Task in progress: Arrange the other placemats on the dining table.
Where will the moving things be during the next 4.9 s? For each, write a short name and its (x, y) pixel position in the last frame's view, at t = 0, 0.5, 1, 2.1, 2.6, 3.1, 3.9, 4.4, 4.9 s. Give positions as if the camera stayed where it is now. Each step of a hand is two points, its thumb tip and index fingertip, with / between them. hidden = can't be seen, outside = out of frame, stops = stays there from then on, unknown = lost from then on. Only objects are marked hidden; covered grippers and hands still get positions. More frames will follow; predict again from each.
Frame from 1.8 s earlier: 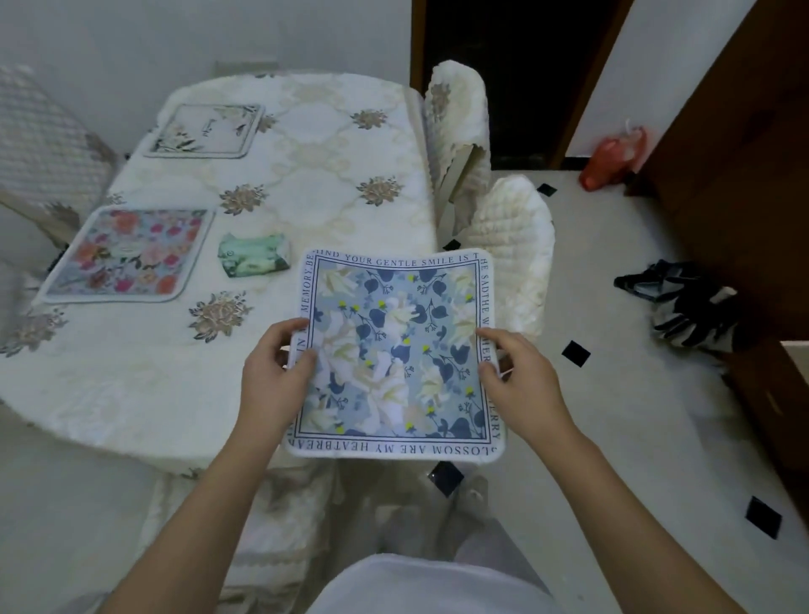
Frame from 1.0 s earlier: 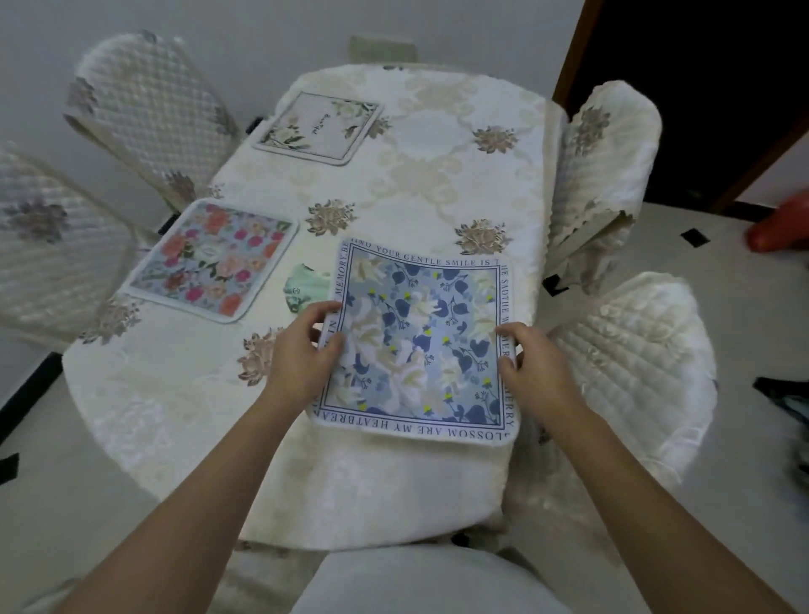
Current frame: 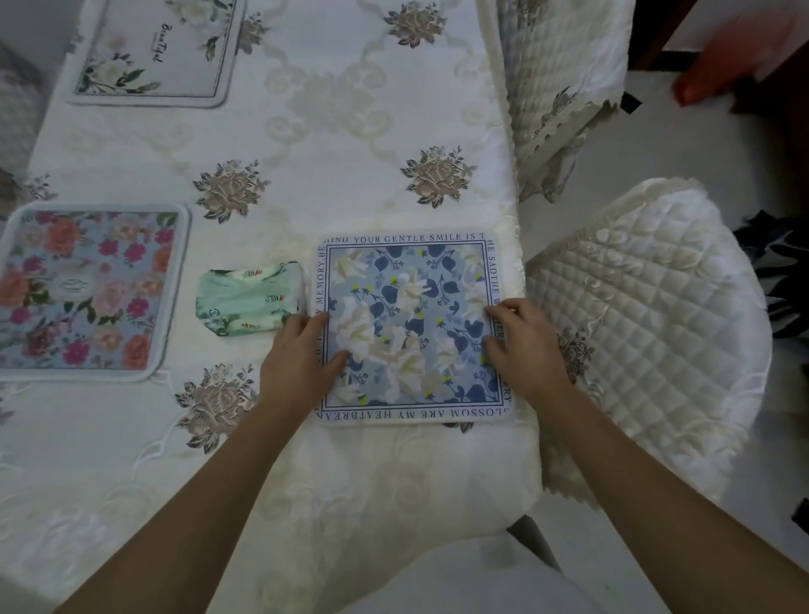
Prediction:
left hand: (345, 355)/(324, 316) (384, 287)/(371, 264) (364, 285)/(353, 258) (370, 271)/(361, 245) (351, 326)/(339, 305) (404, 418)/(394, 388) (390, 464)/(377, 430) (397, 456)/(386, 422) (356, 452)/(345, 416)
right hand: (491, 338)/(493, 311) (431, 281)/(428, 255) (443, 282)/(444, 250) (435, 272)/(437, 240) (471, 326)/(479, 290) (430, 421)/(421, 385) (446, 460)/(438, 418) (435, 461)/(426, 420) (490, 445)/(486, 402)

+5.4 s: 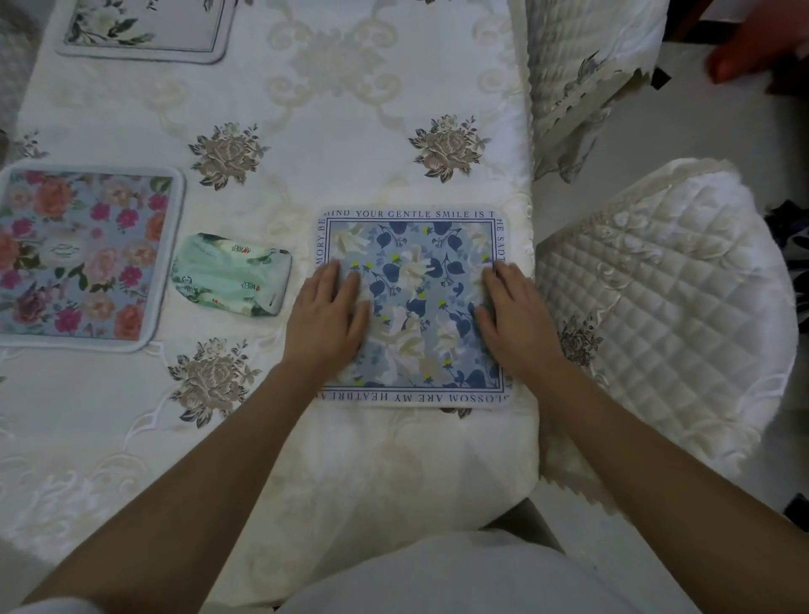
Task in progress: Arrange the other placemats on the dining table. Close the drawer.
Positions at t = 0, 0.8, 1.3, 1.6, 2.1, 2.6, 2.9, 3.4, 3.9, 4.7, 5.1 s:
left hand: (363, 302)/(351, 275) (369, 246)/(361, 224) (365, 243)/(350, 219) (341, 289)/(328, 265) (339, 409)/(329, 379) (369, 438)/(362, 403) (344, 434)/(335, 400) (373, 398)/(353, 361) (438, 444)/(424, 404) outside outside
right hand: (481, 304)/(492, 270) (456, 241)/(457, 215) (432, 245)/(434, 215) (483, 285)/(491, 252) (483, 419)/(492, 375) (453, 447)/(447, 402) (485, 444)/(486, 401) (475, 426)/(485, 383) (538, 471)/(542, 429) outside outside

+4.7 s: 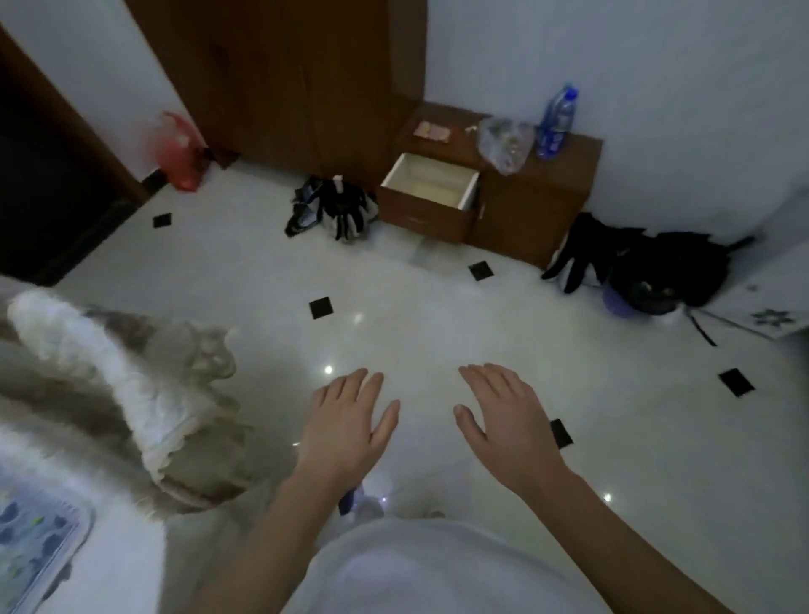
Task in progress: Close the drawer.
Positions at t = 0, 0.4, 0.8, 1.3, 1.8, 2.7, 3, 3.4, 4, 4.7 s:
brown wooden drawer: (429, 196) (429, 196) (429, 196) (429, 196) (429, 196) (429, 196) (429, 196) (433, 194) (437, 188) (445, 182)
left hand: (390, 402)/(374, 386) (382, 327)/(372, 318) (369, 222)/(361, 220) (385, 152)/(376, 156) (375, 105)/(371, 112) (378, 158)/(378, 164) (385, 200)/(388, 200) (395, 213)/(399, 206) (403, 205)/(406, 197) (402, 188)/(404, 180)
right hand: (462, 404)/(466, 373) (435, 311)/(443, 295) (422, 244)/(435, 236) (426, 168)/(437, 171) (403, 114)/(413, 116) (401, 180)/(413, 180) (408, 213)/(415, 210) (417, 219)/(418, 217) (423, 208)/(424, 206) (436, 186)/(435, 186)

